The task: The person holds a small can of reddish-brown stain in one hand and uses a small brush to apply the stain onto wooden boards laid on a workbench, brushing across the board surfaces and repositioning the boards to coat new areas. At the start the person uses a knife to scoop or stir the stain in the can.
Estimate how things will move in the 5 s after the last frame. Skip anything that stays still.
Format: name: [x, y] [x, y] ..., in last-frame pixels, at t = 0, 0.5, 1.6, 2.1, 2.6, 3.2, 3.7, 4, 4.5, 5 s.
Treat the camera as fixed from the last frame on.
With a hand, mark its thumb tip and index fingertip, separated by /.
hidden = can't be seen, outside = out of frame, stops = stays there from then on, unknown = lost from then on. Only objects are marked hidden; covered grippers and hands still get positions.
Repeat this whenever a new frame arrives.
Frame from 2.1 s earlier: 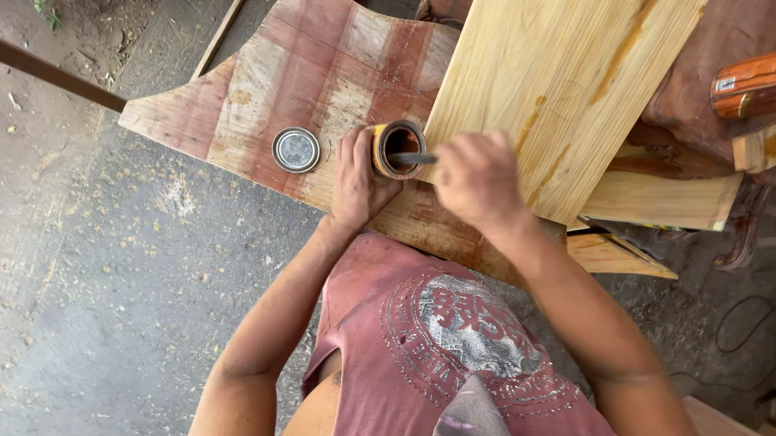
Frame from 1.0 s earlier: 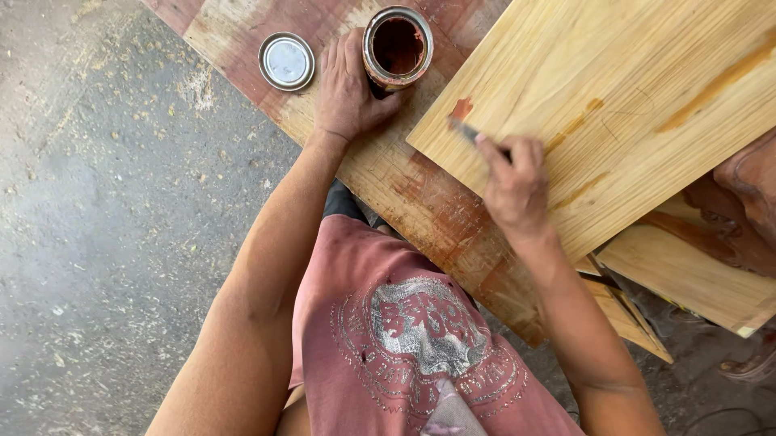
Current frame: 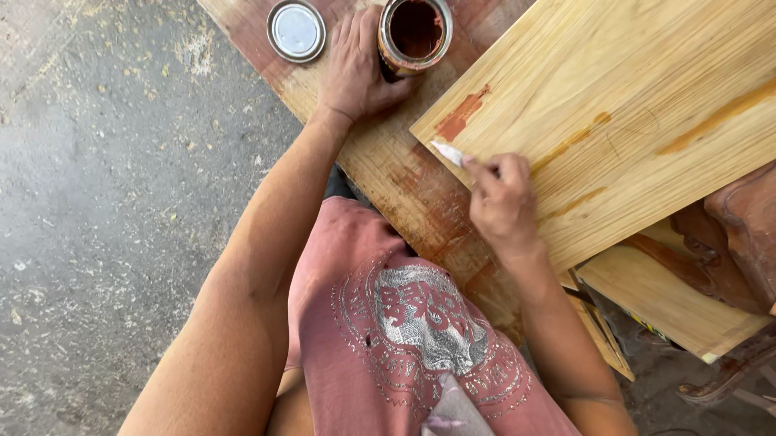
small yellow can of reddish-brown stain: [413, 35] [412, 39] hidden [413, 31] [412, 31] [410, 30] [410, 31] [409, 30] [416, 29] [398, 34]
small knife with dark handle: [460, 159] [456, 173] [449, 154] [519, 100] [554, 55] [467, 144] [497, 102] [464, 119] [473, 26] [412, 33]
right hand: [481, 174]/[471, 157] [480, 191]/[471, 167] [470, 166]/[458, 146] [519, 131]/[516, 108] [562, 93]/[561, 69] [501, 143]/[485, 122] [520, 126]/[508, 101] [481, 125]/[476, 108] [516, 47]/[501, 30] [441, 21]/[459, 30]

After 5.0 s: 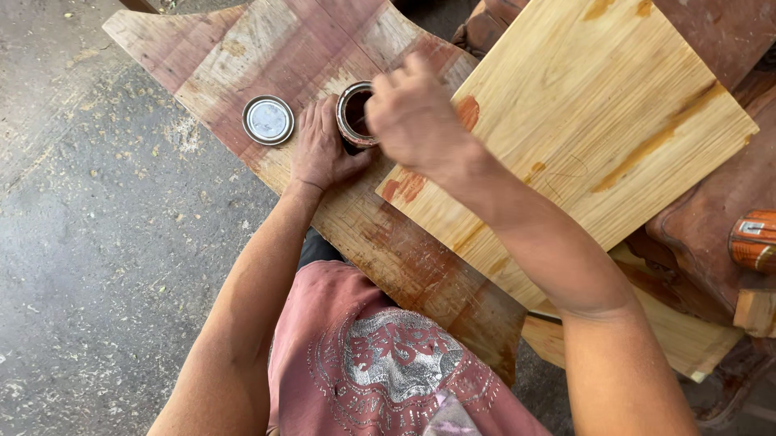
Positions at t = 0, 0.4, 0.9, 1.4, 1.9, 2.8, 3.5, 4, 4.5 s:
small yellow can of reddish-brown stain: [355, 116] [368, 115] [364, 114] [364, 112] [362, 113] [365, 110] [373, 115] [404, 141] [398, 219]
small knife with dark handle: [364, 119] [531, 113] [523, 99] [517, 107] [478, 126] [508, 82] [480, 261] [475, 309] hidden
left hand: [370, 148]/[338, 93] [376, 146]/[342, 96] [372, 145]/[338, 91] [374, 145]/[338, 94] [376, 144]/[336, 93] [373, 143]/[338, 90] [380, 153]/[348, 86] [396, 167]/[402, 112] [376, 232]/[410, 183]
right hand: [386, 108]/[403, 114] [556, 133]/[543, 114] [542, 124]/[527, 107] [525, 143]/[518, 125] [506, 135]/[493, 113] [506, 118]/[493, 99] [484, 275]/[486, 261] [477, 345]/[490, 327] [409, 247]/[418, 231]

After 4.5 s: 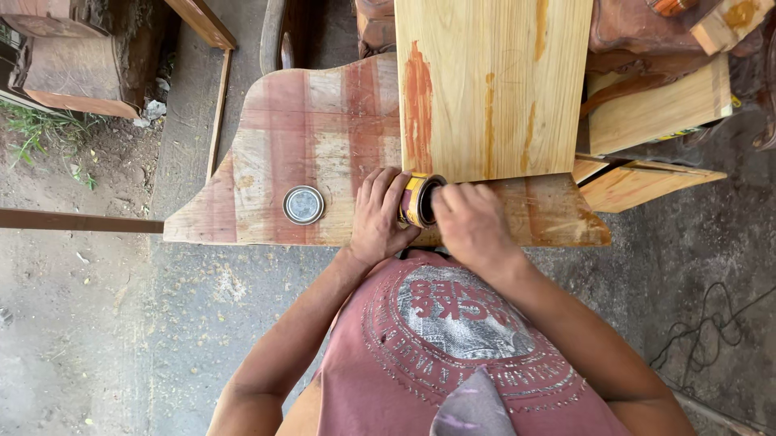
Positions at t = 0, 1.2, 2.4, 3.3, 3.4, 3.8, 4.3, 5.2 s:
small yellow can of reddish-brown stain: [420, 200] [429, 197] [430, 215] [464, 194] [468, 194] [446, 172] [426, 169] [429, 158]
small knife with dark handle: hidden [469, 17] [451, 90] [478, 179] [480, 164] [495, 74] [466, 40] [460, 33]
left hand: [413, 222]/[405, 170] [448, 208]/[408, 184] [456, 231]/[411, 205] [463, 221]/[444, 175] [467, 220]/[450, 174] [460, 193]/[425, 163] [449, 183]/[405, 160] [449, 178]/[408, 152]
right hand: [443, 207]/[439, 193] [486, 27]/[475, 14] [473, 76]/[459, 73] [491, 184]/[480, 177] [486, 190]/[478, 183] [519, 75]/[511, 72] [475, 47]/[467, 42] [474, 48]/[460, 44]

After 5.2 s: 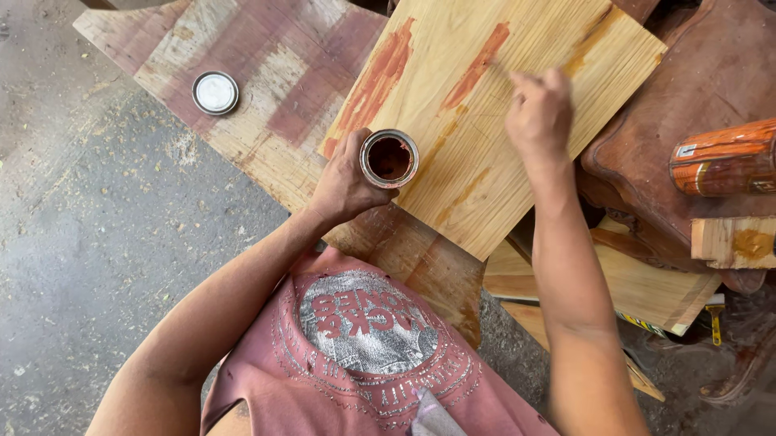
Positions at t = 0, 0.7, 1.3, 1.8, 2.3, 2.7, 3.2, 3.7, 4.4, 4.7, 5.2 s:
small yellow can of reddish-brown stain: [388, 159] [395, 148] [397, 142] [396, 144] [397, 144] [393, 140] [384, 149] [380, 166] [379, 168] [384, 170] [385, 172]
small knife with dark handle: [507, 73] [537, 40] [493, 94] [507, 94] [532, 65] [495, 100] [492, 160] [497, 160] [462, 189] [452, 202] [506, 173]
left hand: [392, 190]/[374, 139] [397, 184]/[382, 129] [402, 178]/[382, 126] [401, 179]/[383, 129] [401, 179]/[383, 128] [398, 174]/[377, 124] [393, 179]/[375, 127] [387, 191]/[372, 142] [389, 189]/[371, 145] [393, 192]/[373, 148] [394, 196]/[375, 147]
right hand: [509, 97]/[501, 85] [550, 62]/[544, 47] [512, 102]/[503, 92] [520, 95]/[510, 91] [535, 87]/[528, 76] [503, 120]/[495, 111] [506, 176]/[499, 159] [504, 183]/[499, 169] [478, 200]/[467, 193] [480, 198]/[468, 189] [502, 201]/[495, 183]

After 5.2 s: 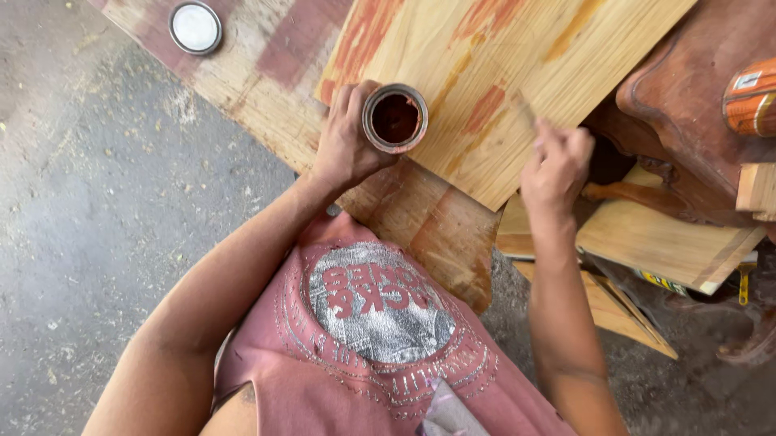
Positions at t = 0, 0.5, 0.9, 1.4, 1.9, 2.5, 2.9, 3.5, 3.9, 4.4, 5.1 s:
small yellow can of reddish-brown stain: [394, 119] [395, 118] [396, 116] [395, 115] [396, 114] [396, 113] [398, 116] [395, 140] [375, 176] [365, 162] [365, 162]
small knife with dark handle: [530, 117] [449, 163] [442, 155] [437, 169] [443, 158] [441, 169] [434, 177] [430, 169] [401, 206] [458, 232] [475, 202]
large rectangular pale wooden board: [506, 30] [506, 30] [506, 30] [506, 30] [506, 30] [506, 30] [506, 30] [506, 30] [506, 30] [506, 30] [522, 4]
left hand: [404, 146]/[382, 89] [404, 148]/[380, 91] [403, 145]/[379, 87] [403, 141]/[379, 87] [402, 138]/[378, 84] [403, 135]/[379, 83] [404, 135]/[384, 85] [412, 174]/[398, 107] [390, 217]/[395, 151] [379, 154]/[389, 148] [341, 78]/[349, 67]
right hand: [524, 150]/[516, 129] [466, 173]/[454, 156] [463, 166]/[451, 147] [453, 175]/[442, 161] [454, 171]/[446, 161] [461, 170]/[460, 164] [462, 179]/[451, 167] [451, 197]/[452, 175] [417, 217]/[422, 215] [455, 254]/[454, 252] [467, 220]/[466, 218]

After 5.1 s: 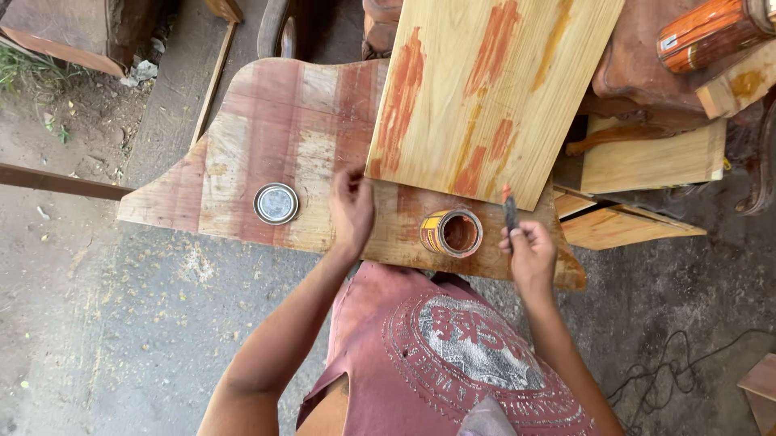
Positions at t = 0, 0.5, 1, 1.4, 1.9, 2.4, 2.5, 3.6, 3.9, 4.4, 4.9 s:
small knife with dark handle: [510, 212] [507, 82] outside outside outside outside outside hidden hidden outside outside
left hand: [363, 178]/[362, 167] [339, 143]/[333, 139] [329, 150]/[324, 146] stops
right hand: [514, 228]/[512, 227] [514, 100]/[520, 90] outside outside outside outside outside outside outside outside outside

